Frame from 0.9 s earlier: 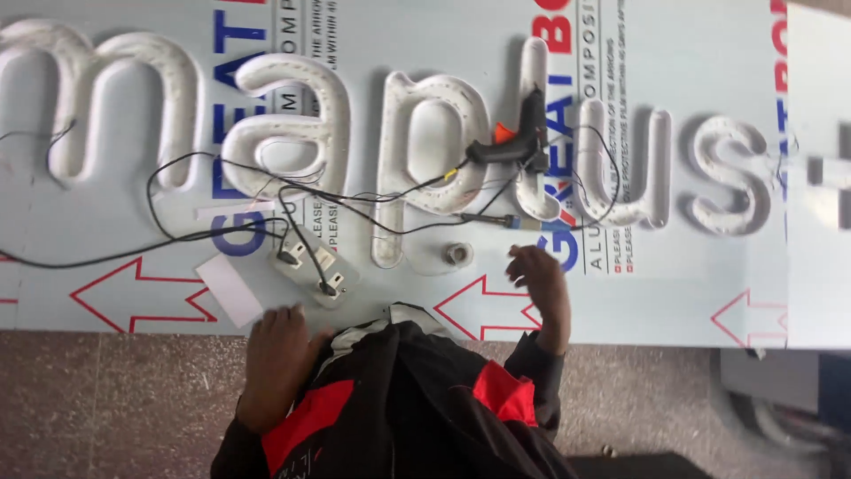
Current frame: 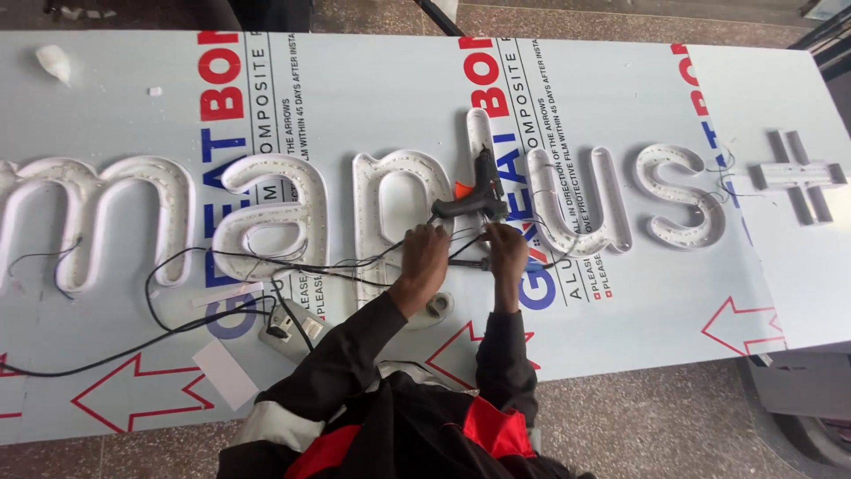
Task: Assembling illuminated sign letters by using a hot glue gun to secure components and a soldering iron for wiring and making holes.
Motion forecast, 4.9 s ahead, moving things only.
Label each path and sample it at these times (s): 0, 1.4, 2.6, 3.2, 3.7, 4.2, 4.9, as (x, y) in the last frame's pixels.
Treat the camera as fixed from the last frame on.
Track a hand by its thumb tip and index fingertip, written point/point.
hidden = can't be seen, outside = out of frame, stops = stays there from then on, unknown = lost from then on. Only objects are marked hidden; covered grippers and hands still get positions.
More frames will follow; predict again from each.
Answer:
black hot glue gun with orange trigger: (481, 194) (481, 194) (481, 194) (513, 193) (559, 268) (607, 278) (620, 299)
blue-handled soldering iron: (523, 266) (694, 274) (729, 268) stops
left hand: (442, 245)/(437, 246) (486, 273)/(494, 267) (488, 293)/(489, 272) (499, 221)/(485, 203) (490, 322)/(494, 299) (485, 335)/(477, 321) (474, 354)/(475, 333)
right hand: (483, 225)/(484, 232) (675, 276)/(674, 279) (669, 310)/(685, 316) (535, 307)/(546, 301) (546, 257)/(549, 252) (617, 269)/(601, 268) (630, 302)/(616, 291)

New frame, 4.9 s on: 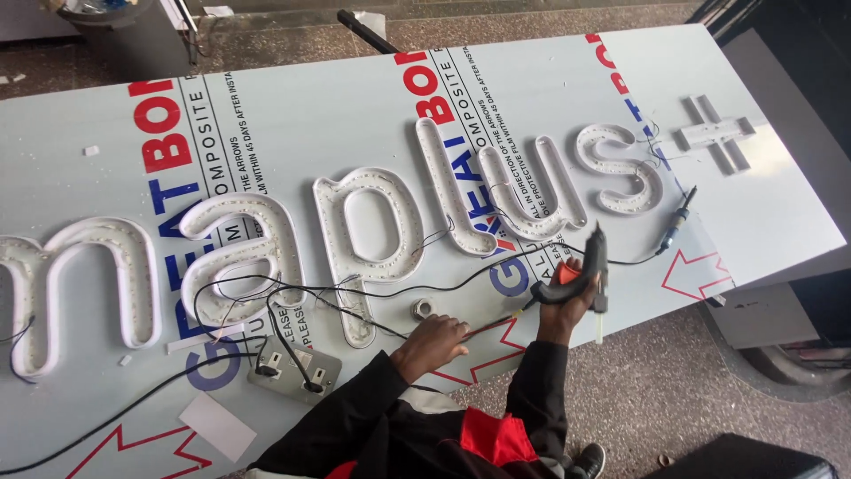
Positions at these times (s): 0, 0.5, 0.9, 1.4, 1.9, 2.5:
black hot glue gun with orange trigger: (589, 270) (589, 302) (565, 313) stops
left hand: (468, 350)/(465, 330) (464, 353)/(462, 339) (476, 372)/(469, 361) (343, 373)/(345, 364) (161, 442)/(158, 427) (39, 346)/(24, 330)
right hand: (598, 271)/(584, 263) (575, 292)/(574, 288) (526, 302)/(512, 297) (320, 336)/(314, 344) (153, 413)/(123, 406) (111, 466)/(105, 449)

